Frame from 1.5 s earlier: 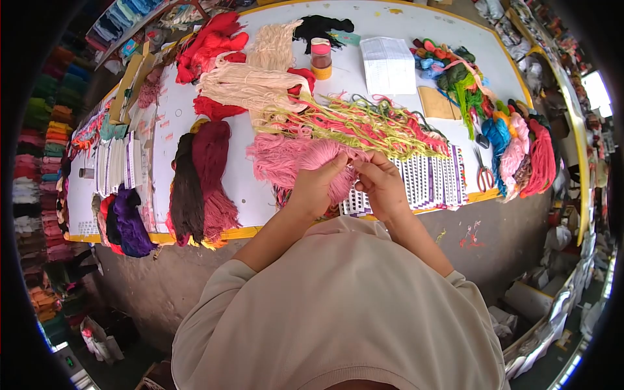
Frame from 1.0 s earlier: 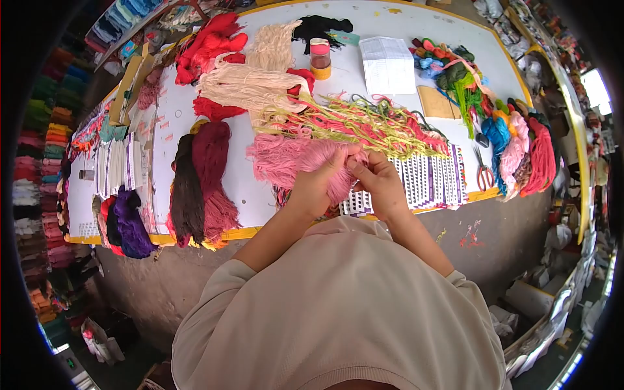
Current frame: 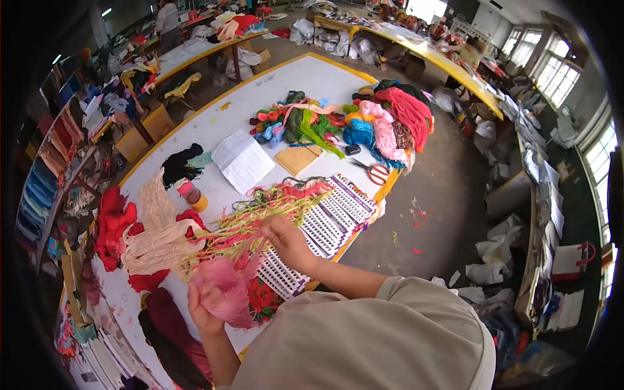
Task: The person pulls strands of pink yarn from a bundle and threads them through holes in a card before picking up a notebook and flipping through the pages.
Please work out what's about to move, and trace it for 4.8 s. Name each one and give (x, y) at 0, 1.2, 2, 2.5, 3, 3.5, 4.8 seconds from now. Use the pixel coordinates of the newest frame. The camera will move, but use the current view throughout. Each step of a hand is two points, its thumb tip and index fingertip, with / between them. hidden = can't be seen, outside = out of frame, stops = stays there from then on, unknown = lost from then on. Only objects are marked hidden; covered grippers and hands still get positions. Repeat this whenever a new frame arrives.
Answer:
pink yarn bundle: (224, 290) (218, 269) (227, 275) (226, 274) (224, 270) (226, 269) (223, 260)
left hand: (191, 280)/(201, 273) (224, 265)/(230, 258) (268, 246)/(271, 250) (261, 250)/(266, 253) (257, 243)/(262, 244) (261, 248)/(263, 251) (242, 243)/(247, 233)
right hand: (266, 229)/(265, 231) (307, 186)/(308, 185) (271, 239)/(271, 239) (272, 238)/(272, 237) (273, 241)/(273, 240) (275, 245)/(272, 239) (253, 247)/(251, 246)

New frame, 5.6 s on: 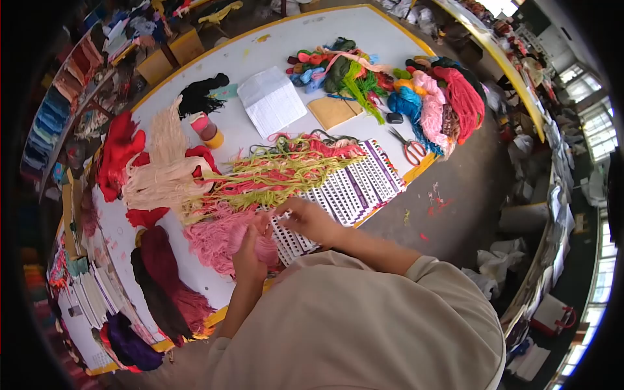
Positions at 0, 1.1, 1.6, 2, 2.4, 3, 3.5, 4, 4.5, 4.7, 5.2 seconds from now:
pink yarn bundle: (228, 241) (249, 222) (248, 225) (244, 224) (242, 231) (216, 198) (213, 230) (218, 221) (221, 230) (221, 231) (217, 236)
tan-covered notebook: (335, 110) (335, 110) (330, 114) (329, 115) (338, 98) (323, 94) (268, 172) (282, 171) (305, 192) (303, 208) (299, 210)
blue pen: (340, 97) (337, 113) hidden hidden hidden (359, 109) stops
left hand: (249, 226)/(261, 217) (286, 208)/(291, 214) (286, 211)/(291, 216) (285, 210)/(290, 216) (285, 210)/(288, 215) (269, 186)/(258, 172) (268, 202)/(275, 182) (255, 197)/(263, 180) (252, 195)/(272, 179) (244, 191)/(271, 176) (248, 188)/(266, 173)
right hand: (284, 221)/(281, 211) (343, 115)/(344, 105) (349, 108)/(351, 96) (343, 109)/(347, 105) (348, 84)/(346, 81) (386, 51)/(362, 44) (292, 93)/(289, 93) (299, 112)/(306, 104) (325, 145)/(329, 126) (317, 164)/(315, 144) (319, 169)/(325, 162)

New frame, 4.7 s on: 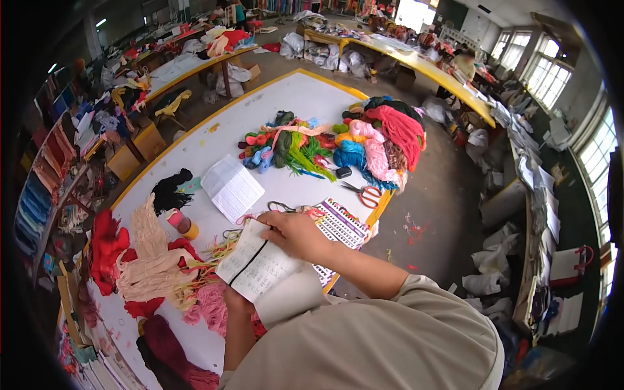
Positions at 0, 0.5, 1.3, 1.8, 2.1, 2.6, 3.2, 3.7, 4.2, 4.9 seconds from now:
pink yarn bundle: (211, 303) (208, 307) (208, 305) (206, 310) (205, 312) (205, 310) (201, 314) (201, 315) (201, 310) (200, 308)
tan-covered notebook: (267, 271) (264, 273) (264, 274) (262, 276) (258, 278) (250, 275) (234, 270) (238, 267) stops
left hand: (221, 269)/(240, 253) (223, 265)/(235, 251) (226, 263)/(236, 253) (219, 265)/(231, 257) (214, 266)/(223, 256) (211, 265)/(220, 254) (197, 261)/(209, 251) (184, 264)/(189, 251) (176, 260)/(180, 255) (174, 259)/(183, 253)
right hand: (267, 235)/(262, 220) (270, 239)/(275, 232) (272, 251)/(275, 248) (275, 255)/(275, 248) (273, 260)/(271, 249) (271, 259)/(271, 254) (271, 266)/(264, 253) (273, 278)/(264, 269) (276, 277)/(266, 266) (278, 275)/(268, 265)

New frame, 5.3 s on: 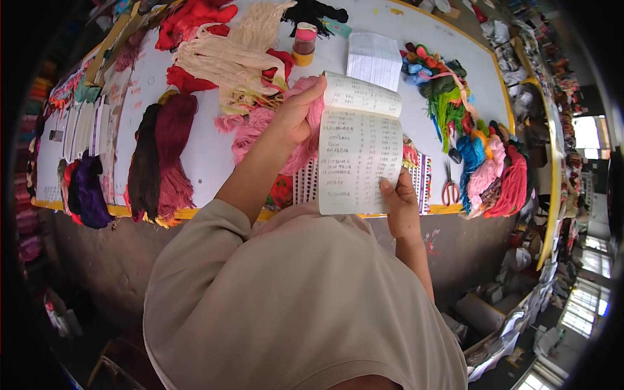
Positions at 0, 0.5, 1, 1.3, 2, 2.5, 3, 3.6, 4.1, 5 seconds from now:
pink yarn bundle: (273, 129) (271, 130) (268, 131) (294, 123) (284, 122) (275, 118) (270, 122) (266, 118) (265, 118) (304, 139)
tan-covered notebook: (360, 144) (358, 143) (359, 143) (400, 126) (399, 111) (381, 120) (369, 117) (366, 110) (363, 104) (380, 98)
left hand: (321, 79)/(335, 80) (329, 87)/(337, 90) (334, 94)/(341, 95) (372, 121)/(372, 114) (365, 111)/(368, 105) (343, 79)/(355, 81) (330, 72)/(348, 75) (325, 65)/(343, 65) (323, 58)/(342, 57) (355, 29)/(374, 35)

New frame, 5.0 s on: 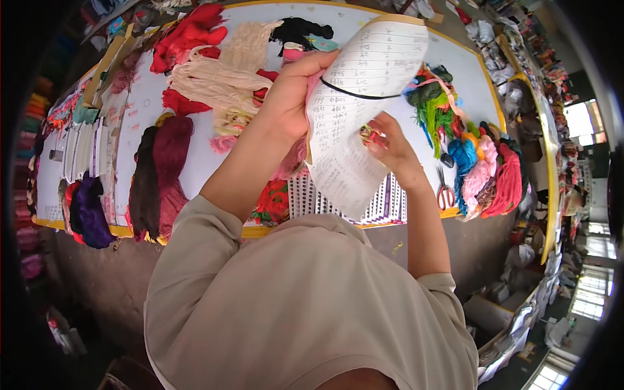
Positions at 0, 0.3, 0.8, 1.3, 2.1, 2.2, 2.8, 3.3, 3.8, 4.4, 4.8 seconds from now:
pink yarn bundle: (290, 156) (284, 142) (274, 145) (276, 146) (276, 148) (276, 148) (278, 149) stops
tan-covered notebook: (357, 112) (345, 117) (363, 156) (364, 155) (365, 159) (365, 159) (365, 161) stops
left hand: (329, 51)/(347, 54) (288, 57)/(307, 59) (329, 129)/(337, 128) (330, 130)/(340, 132) (334, 148)/(339, 146) (334, 149)/(339, 146) (337, 155)/(345, 144) (339, 165)/(345, 155) stops
right hand: (370, 145)/(373, 119) (369, 141)/(365, 131) (391, 146)/(387, 135) (386, 173)/(384, 157) (388, 173)/(387, 158) (388, 173)/(388, 158) (390, 169)/(388, 158) (395, 168)/(391, 160) stops

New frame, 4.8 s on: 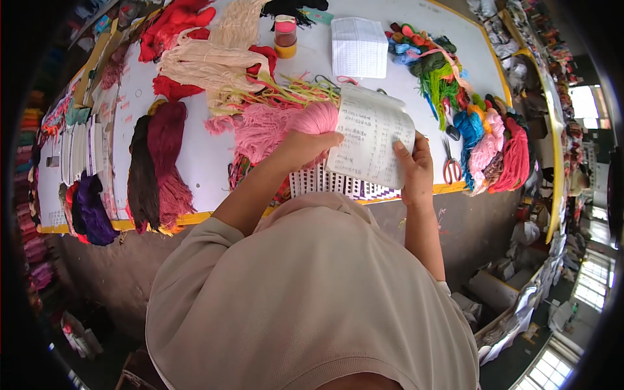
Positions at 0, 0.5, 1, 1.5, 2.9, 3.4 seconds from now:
pink yarn bundle: (274, 128) (260, 130) (261, 127) (267, 126) stops
tan-covered notebook: (371, 136) (348, 131) (355, 127) (362, 119) (362, 124) (360, 129)
left hand: (341, 138)/(345, 127) (311, 95)/(337, 98) (310, 99)/(342, 105) (318, 106)/(352, 115) (321, 110)/(352, 118) (322, 110)/(353, 119)
right hand: (401, 141)/(402, 131) (381, 148)/(379, 137) (417, 126)/(418, 117) (440, 101)/(424, 79) (440, 109)/(422, 94) unknown

